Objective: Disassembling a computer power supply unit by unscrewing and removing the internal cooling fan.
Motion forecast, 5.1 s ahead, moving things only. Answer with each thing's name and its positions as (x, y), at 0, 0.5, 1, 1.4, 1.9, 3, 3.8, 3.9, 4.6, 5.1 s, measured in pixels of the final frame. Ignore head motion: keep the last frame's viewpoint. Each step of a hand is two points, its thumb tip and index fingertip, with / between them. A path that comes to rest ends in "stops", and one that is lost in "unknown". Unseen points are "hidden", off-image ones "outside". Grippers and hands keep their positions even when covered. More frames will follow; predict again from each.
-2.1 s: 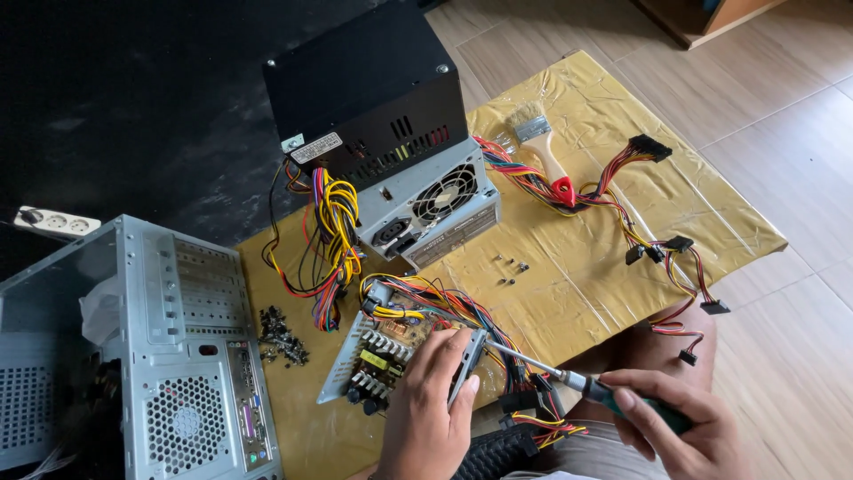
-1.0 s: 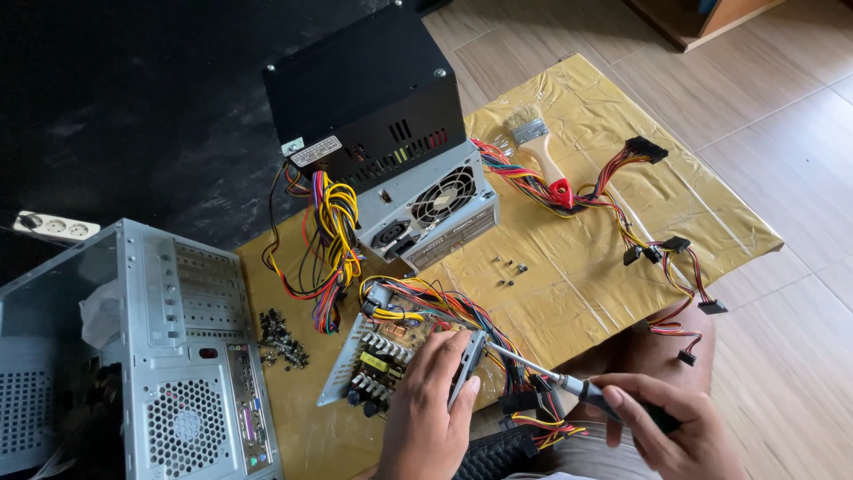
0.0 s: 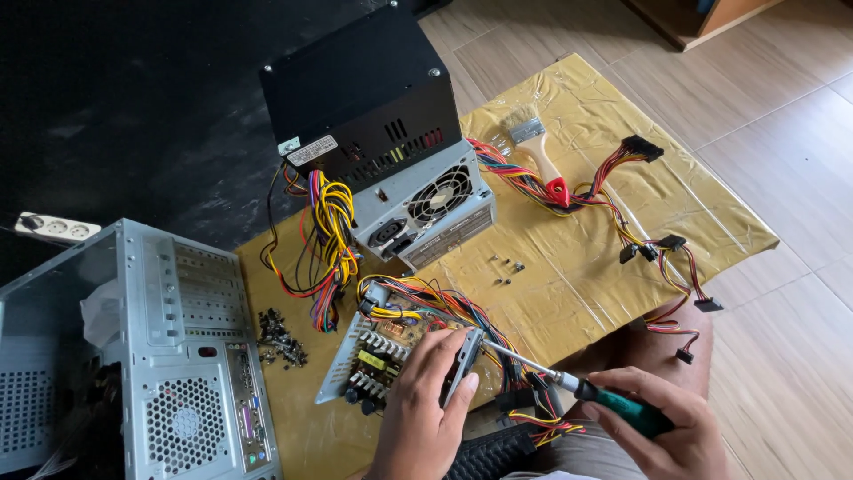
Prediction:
green-handled screwdriver: (580, 387) (583, 386) (582, 357) (591, 360) (614, 353) (567, 427) (569, 428) (569, 431) (567, 422) (572, 417)
left hand: (471, 373)/(469, 329) (472, 372)/(469, 329) (479, 370)/(461, 328) (495, 320)/(512, 289) (499, 280)/(504, 275) (456, 401)/(448, 367) stops
right hand: (590, 411)/(587, 384) (592, 409)/(590, 387) (591, 381)/(592, 359) (602, 383)/(603, 361) (625, 373)/(626, 354) (577, 450)/(572, 420) (595, 433)/(565, 423) (590, 426)/(578, 466) (596, 422)/(580, 406) (599, 426)/(589, 404)

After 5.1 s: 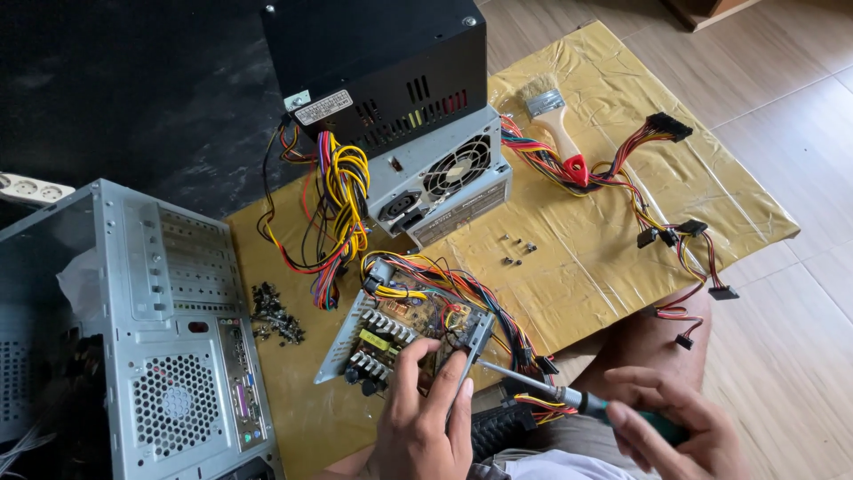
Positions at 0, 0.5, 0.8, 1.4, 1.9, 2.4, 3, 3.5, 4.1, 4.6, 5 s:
green-handled screwdriver: (582, 401) (577, 400) (579, 399) (580, 402) (577, 405) (578, 402) (576, 408) (575, 414) (617, 392) (524, 358) (520, 351)
left hand: (466, 383)/(467, 353) (465, 382)/(466, 356) (464, 381)/(464, 353) (473, 375)/(466, 357) (472, 363)/(465, 355) (472, 358)/(469, 355) (475, 358)/(470, 354) (477, 357)/(472, 348) (477, 360)/(487, 350) (463, 379)/(466, 342) (451, 401)/(465, 361)
right hand: (610, 411)/(600, 388) (613, 398)/(588, 392) (616, 406)/(595, 394) (601, 426)/(594, 394) (613, 414)/(595, 402) (620, 406)/(596, 401) (616, 409)/(588, 402) (590, 431)/(584, 410) (624, 430)/(591, 394) (492, 382)/(481, 369) (481, 367)/(476, 383)

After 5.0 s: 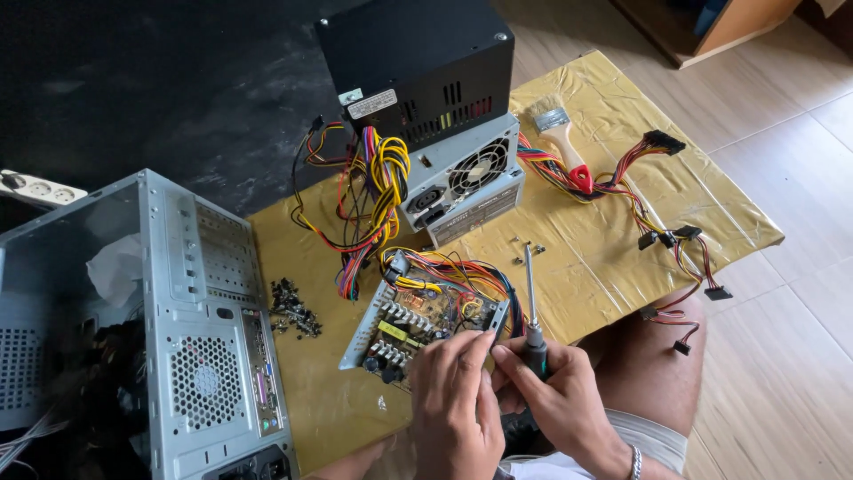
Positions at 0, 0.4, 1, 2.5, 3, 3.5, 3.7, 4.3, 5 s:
green-handled screwdriver: (534, 336) (550, 341) (548, 249) (589, 403) (584, 392) (593, 391) (592, 390) (596, 393) (602, 403)
left hand: (479, 368)/(491, 332) (468, 378)/(480, 343) (483, 380)/(463, 349) (492, 358)/(485, 332) (491, 356)/(486, 330) (493, 354)/(485, 335) (493, 353)/(486, 334) (498, 350)/(489, 340) (501, 356)/(508, 357)
right hand: (499, 350)/(492, 367) (509, 355)/(510, 366) (552, 264)/(572, 274) (601, 429)/(590, 388) (600, 409)/(599, 400) (619, 411)/(616, 375) (619, 409)/(606, 390) (616, 415)/(615, 380) (629, 419)/(611, 393)

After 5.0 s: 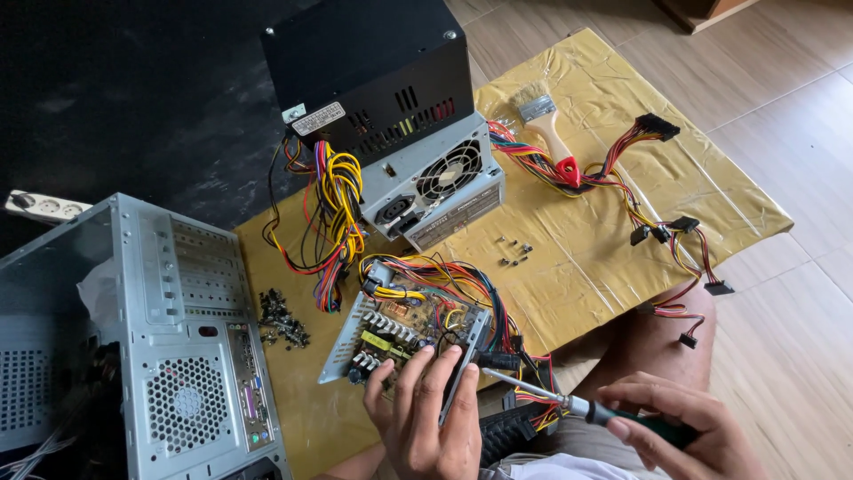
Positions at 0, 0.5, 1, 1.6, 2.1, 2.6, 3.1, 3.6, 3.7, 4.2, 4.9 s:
green-handled screwdriver: (586, 409) (611, 379) (590, 390) (544, 249) (589, 294) (563, 413) (552, 405) (555, 411) (557, 412) (552, 398) (558, 392)
opened power supply with circuit board and fan: (407, 339) (409, 339) (406, 348) (404, 352) (403, 342) (391, 338) (389, 337) stops
left hand: (464, 375)/(474, 374) (502, 396)/(505, 392) (545, 449)/(541, 441) (465, 400)/(398, 364) (453, 385)/(430, 365) (426, 375)/(408, 367) (428, 376)/(410, 365) (431, 381)/(413, 370) stops
right hand: (613, 427)/(596, 398) (587, 428)/(587, 419) (541, 455)/(567, 437) (552, 274)/(579, 279) (583, 323)/(589, 313) (575, 443)/(558, 398) (562, 434)/(545, 392) (577, 403)/(548, 440) (577, 402)/(556, 444) (578, 415)/(568, 383) (596, 400)/(576, 384)

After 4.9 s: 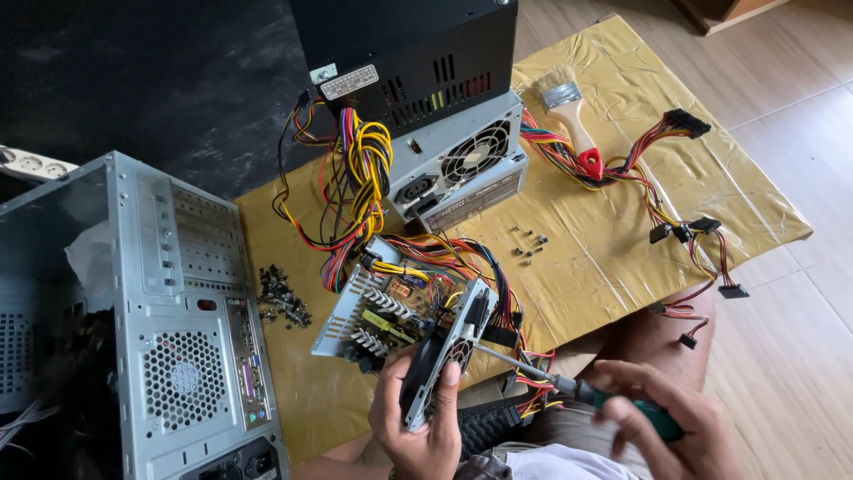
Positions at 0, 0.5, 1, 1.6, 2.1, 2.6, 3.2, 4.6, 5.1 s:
green-handled screwdriver: (574, 388) (575, 384) (579, 382) (583, 393) (595, 400) (646, 413) (599, 376) (581, 436) (579, 435)
left hand: (450, 368)/(430, 360) (456, 362)/(431, 357) (467, 359)/(424, 348) (474, 393)/(480, 360) (478, 357)/(499, 348) (508, 396)/(523, 396) (566, 422)/(551, 414) (423, 388)/(414, 368) (447, 397)/(430, 397)
right hand: (615, 399)/(593, 381) (603, 403)/(600, 379) (600, 407)/(598, 390) (597, 415)/(602, 404) (611, 419)/(616, 412) (699, 427)/(646, 386) (560, 421)/(573, 409) (601, 468)/(588, 416) (599, 462)/(578, 428)

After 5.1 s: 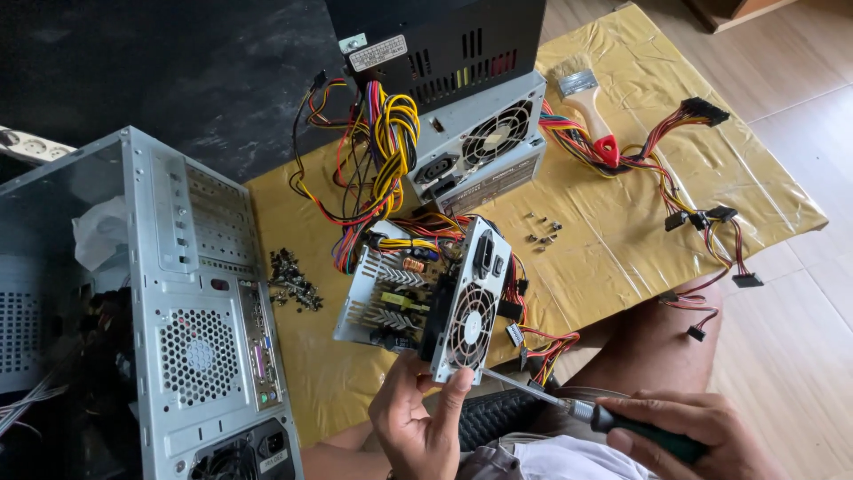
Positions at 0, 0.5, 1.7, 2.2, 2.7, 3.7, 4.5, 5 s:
green-handled screwdriver: (592, 415) (588, 402) (589, 409) (593, 409) (596, 409) (577, 400) (588, 413) hidden
left hand: (463, 373)/(445, 374) (481, 376)/(462, 374) (478, 371)/(457, 366) (483, 376)/(454, 394) (471, 368)/(450, 376) (477, 370)/(458, 364) (491, 391)/(504, 382) (574, 403)/(550, 427)
right hand: (612, 440)/(590, 408) (605, 419)/(611, 406) (602, 431)/(600, 403) unknown

